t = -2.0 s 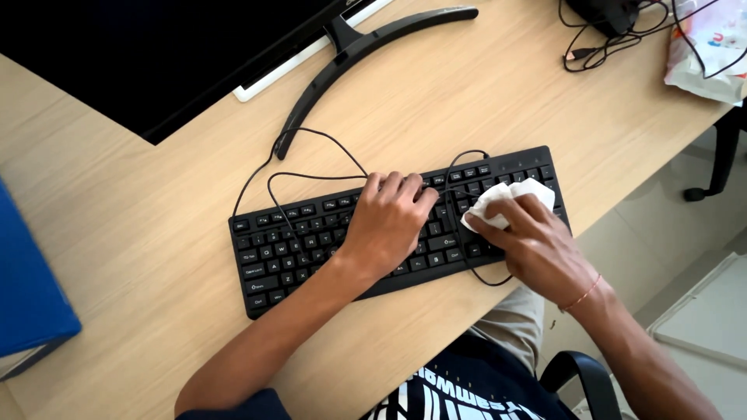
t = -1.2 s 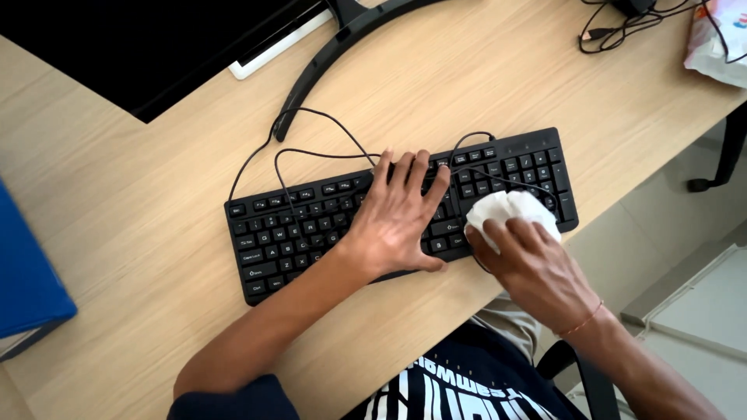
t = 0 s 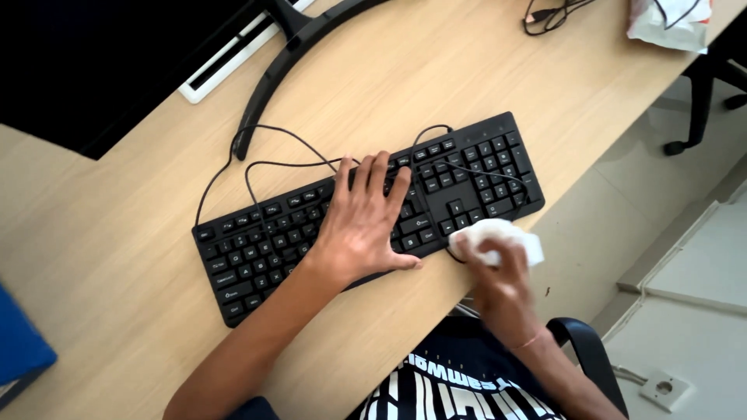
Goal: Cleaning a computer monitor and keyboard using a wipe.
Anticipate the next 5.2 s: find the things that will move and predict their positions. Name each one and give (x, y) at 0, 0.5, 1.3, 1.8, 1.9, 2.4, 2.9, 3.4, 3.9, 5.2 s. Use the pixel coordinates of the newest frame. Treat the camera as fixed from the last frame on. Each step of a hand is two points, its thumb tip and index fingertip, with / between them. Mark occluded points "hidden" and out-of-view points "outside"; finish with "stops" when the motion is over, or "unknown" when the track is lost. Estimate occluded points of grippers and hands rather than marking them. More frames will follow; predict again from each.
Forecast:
white wipe: (497, 240) (592, 225) (535, 254) (535, 251) (536, 247) (562, 247) (504, 234) (498, 234) (512, 203) (525, 198)
left hand: (415, 266)/(400, 168) (440, 262)/(455, 166) (454, 243)/(457, 150) (461, 232)/(462, 147) (464, 256)/(467, 156) (442, 243)/(466, 168) (383, 175)/(375, 174) (377, 197)/(373, 170) (385, 217)/(374, 184) (409, 263)/(383, 172)
right hand: (493, 270)/(467, 236) (593, 251)/(580, 228) (547, 257)/(543, 244) (566, 254)/(566, 239) (561, 251)/(558, 230) (578, 259)/(587, 238) (493, 261)/(476, 239) (497, 263)/(478, 246) (529, 238)/(502, 204) (544, 199)/(516, 199)

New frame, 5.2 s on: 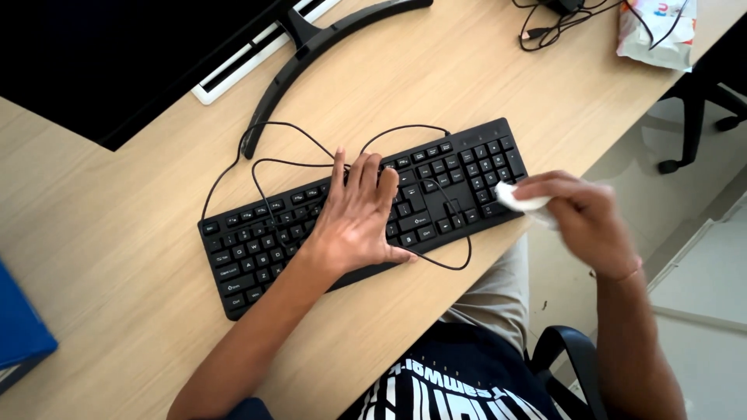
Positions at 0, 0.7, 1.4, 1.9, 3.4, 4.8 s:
black wired keyboard: (364, 217) (364, 217) (364, 217) (372, 201) (387, 127) (395, 132)
white wipe: (525, 202) (566, 186) (552, 167) (530, 135) (589, 119) (590, 128)
left hand: (412, 263)/(388, 174) (387, 181)/(361, 167) (239, 155)/(224, 163) (223, 178)/(192, 186) (215, 188)/(190, 199) (227, 188)/(198, 194)
right hand: (544, 203)/(517, 202) (580, 186)/(581, 169) (539, 145)/(533, 141) (506, 110)/(512, 115) (598, 63)/(597, 46) (600, 78)/(608, 78)

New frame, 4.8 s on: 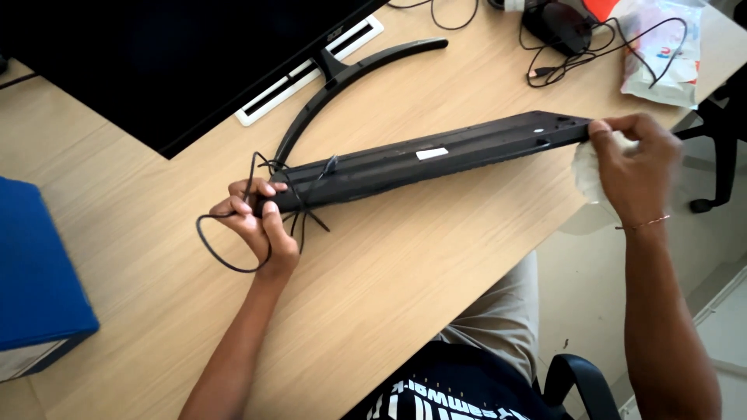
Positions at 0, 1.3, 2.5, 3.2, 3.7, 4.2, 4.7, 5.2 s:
black wired keyboard: (427, 161) (426, 150) (413, 151) (412, 141) (410, 137) (412, 137) (430, 128) (432, 127)
white wipe: (595, 169) (652, 107) (561, 158) (569, 138) (568, 131) (567, 134) (588, 129) (595, 129)
left hand: (271, 203)/(247, 206) (311, 199)/(253, 192) (271, 196)/(250, 203) (270, 189)/(233, 191) (270, 188)/(228, 192) (268, 188)/(228, 193) (267, 176)/(229, 179) (272, 176)/(237, 180)
right hand: (603, 127)/(610, 127) (654, 117)/(667, 107) (554, 115)/(552, 131) (566, 89)/(558, 93) (570, 82)/(556, 91) (571, 85)/(554, 90) (599, 75)/(583, 83) (614, 78)/(594, 75)

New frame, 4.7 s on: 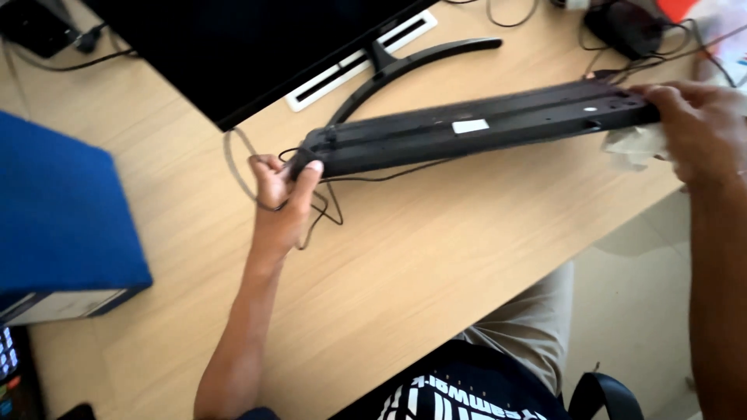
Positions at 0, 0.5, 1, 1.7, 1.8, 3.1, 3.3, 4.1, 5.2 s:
black wired keyboard: (473, 131) (475, 130) (479, 132) (469, 139) (469, 137) (468, 119) (475, 124) (470, 142) (465, 173)
white wipe: (635, 145) (642, 147) (639, 153) (622, 166) (623, 163) (643, 103) (646, 95) (644, 118) (666, 162)
left hand: (315, 164)/(281, 164) (319, 165)/(287, 166) (318, 164)/(287, 164) (313, 166)/(279, 164) (312, 166)/(278, 163) (299, 142)/(276, 130) (302, 147)/(279, 133) (298, 155)/(279, 139) (293, 152)/(283, 163)
right hand: (650, 91)/(632, 99) (666, 96)/(645, 92) (661, 101)/(644, 102) (642, 112)/(627, 116) (643, 110)/(628, 113) unknown

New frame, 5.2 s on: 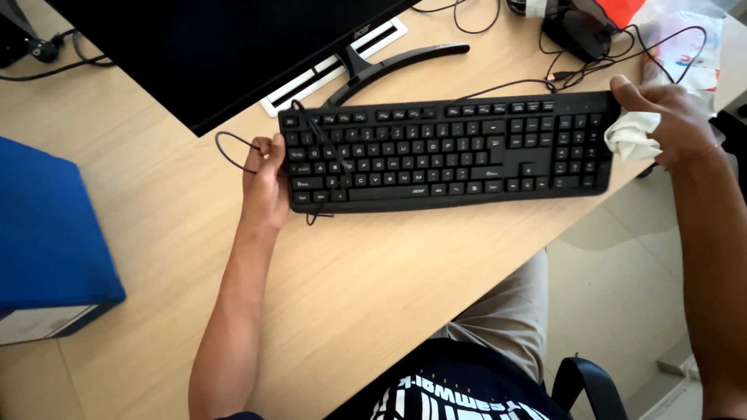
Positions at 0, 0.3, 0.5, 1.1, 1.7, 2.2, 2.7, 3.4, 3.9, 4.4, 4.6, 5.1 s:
black wired keyboard: (449, 153) (455, 141) (461, 143) (473, 151) (489, 176) (497, 159) (493, 96) (471, 91) (466, 102) (467, 109) (463, 113) (449, 124)
white wipe: (633, 135) (647, 138) (655, 137) (653, 154) (686, 198) (678, 202) (670, 176) (652, 152) (625, 152) (609, 162) (600, 168) (587, 173)
left hand: (280, 138)/(270, 150) (257, 114)/(251, 120) (249, 114)/(251, 116) (280, 131)/(267, 129) (346, 190)/(338, 137) (322, 150)/(290, 130) (306, 53)/(263, 67) (315, 59)/(274, 91) (310, 81)/(284, 111) (309, 91)/(283, 117) (302, 92)/(281, 122) (295, 103)/(279, 136)
right hand: (622, 87)/(615, 118) (618, 97)/(607, 112) (611, 107)/(604, 116) (626, 132)/(598, 138) (637, 150)/(617, 161) (663, 146)/(626, 177) (680, 106)/(670, 122) (659, 90)/(660, 75) (651, 88)/(643, 86) (644, 95)/(642, 91) (639, 102)/(632, 95) (620, 105)/(619, 97)

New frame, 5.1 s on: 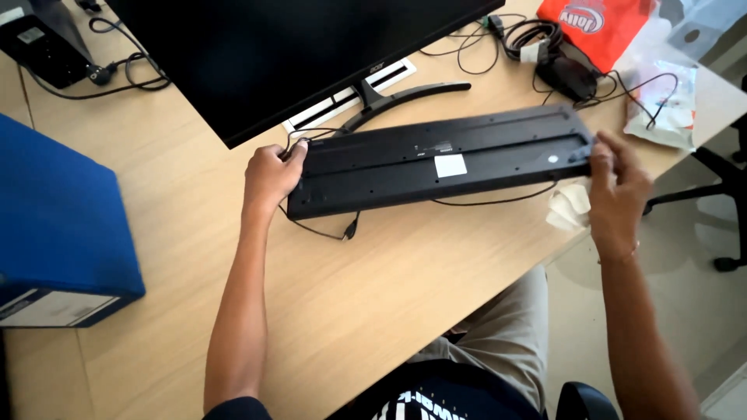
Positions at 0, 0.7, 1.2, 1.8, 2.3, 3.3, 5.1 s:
black wired keyboard: (441, 161) (437, 173) (436, 175) (441, 179) (438, 180) (449, 171) (420, 130)
white wipe: (570, 207) (574, 200) (571, 203) (569, 210) (569, 212) (611, 168) (594, 176)
left hand: (304, 141)/(289, 170) (313, 161)/(293, 184) (311, 166)/(298, 177) (314, 169)/(300, 179) (309, 170)/(300, 178) (302, 190)/(291, 203) (233, 144)/(247, 154)
right hand: (595, 147)/(595, 139) (586, 148)/(580, 152) (585, 152)/(580, 152) (587, 163)/(584, 159) (586, 165)/(582, 163) (615, 99)/(620, 117) outside/(599, 28)

